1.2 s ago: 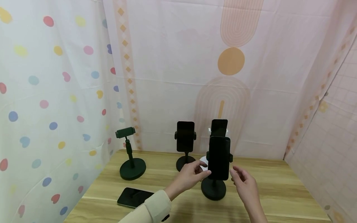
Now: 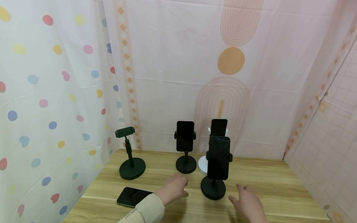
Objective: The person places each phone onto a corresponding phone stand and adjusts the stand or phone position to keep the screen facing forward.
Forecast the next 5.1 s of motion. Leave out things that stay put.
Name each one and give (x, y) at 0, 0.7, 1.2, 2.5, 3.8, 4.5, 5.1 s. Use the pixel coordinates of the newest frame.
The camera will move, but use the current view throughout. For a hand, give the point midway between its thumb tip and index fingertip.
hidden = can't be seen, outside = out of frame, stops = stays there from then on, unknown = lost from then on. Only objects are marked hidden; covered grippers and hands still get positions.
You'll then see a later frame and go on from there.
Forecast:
dark green phone stand: (130, 154) (130, 154) (130, 154) (129, 153) (137, 154) (149, 157) (161, 163)
left hand: (179, 190) (157, 187) (144, 181) (120, 155) (130, 151) (142, 155) (154, 161)
right hand: (224, 191) (221, 204) (221, 210) (220, 212) (222, 212) (219, 212) (218, 213)

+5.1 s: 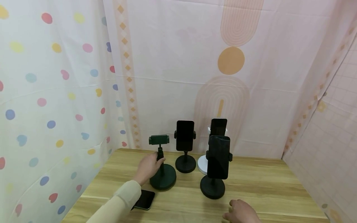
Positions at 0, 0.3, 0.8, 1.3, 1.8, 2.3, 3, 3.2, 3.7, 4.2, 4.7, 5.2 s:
dark green phone stand: (161, 162) (168, 166) (180, 171) (185, 171) stops
left hand: (154, 160) (161, 164) (173, 166) (178, 164) (177, 165) (177, 169) (167, 178) (161, 180) (150, 181) (137, 182) (129, 182) (126, 183)
right hand: (218, 212) (217, 212) (217, 213) (217, 213) (216, 214) (214, 215) (209, 213) (207, 212) (198, 207) (181, 203) (169, 199) (159, 195)

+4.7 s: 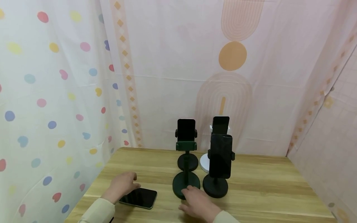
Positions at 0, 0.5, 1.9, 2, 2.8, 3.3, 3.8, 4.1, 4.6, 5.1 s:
black phone with silver-green edge: (139, 198) (139, 198) (138, 197) (138, 197) (139, 197) (141, 199) (143, 199) (145, 201) (149, 200) (155, 196)
left hand: (130, 182) (127, 182) (120, 183) (119, 183) (117, 185) (118, 186) (117, 187) (117, 187) (121, 187) (124, 185)
right hand: (171, 199) (160, 195) (139, 200) (138, 200) (137, 202) (140, 204) (143, 206) (145, 207) (149, 206) (154, 203)

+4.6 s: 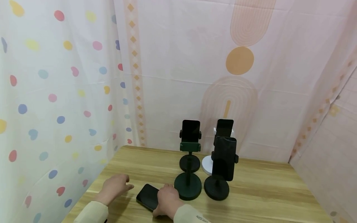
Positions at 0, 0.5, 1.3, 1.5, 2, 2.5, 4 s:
black phone with silver-green edge: (151, 198) (157, 195) (173, 188) (176, 186) (180, 180) (182, 170) (190, 151)
left hand: (124, 184) (127, 183) (134, 181) (137, 179) (154, 172) (159, 165) (175, 146)
right hand: (150, 205) (156, 202) (172, 195) (173, 193) (175, 187) (175, 176) (181, 156)

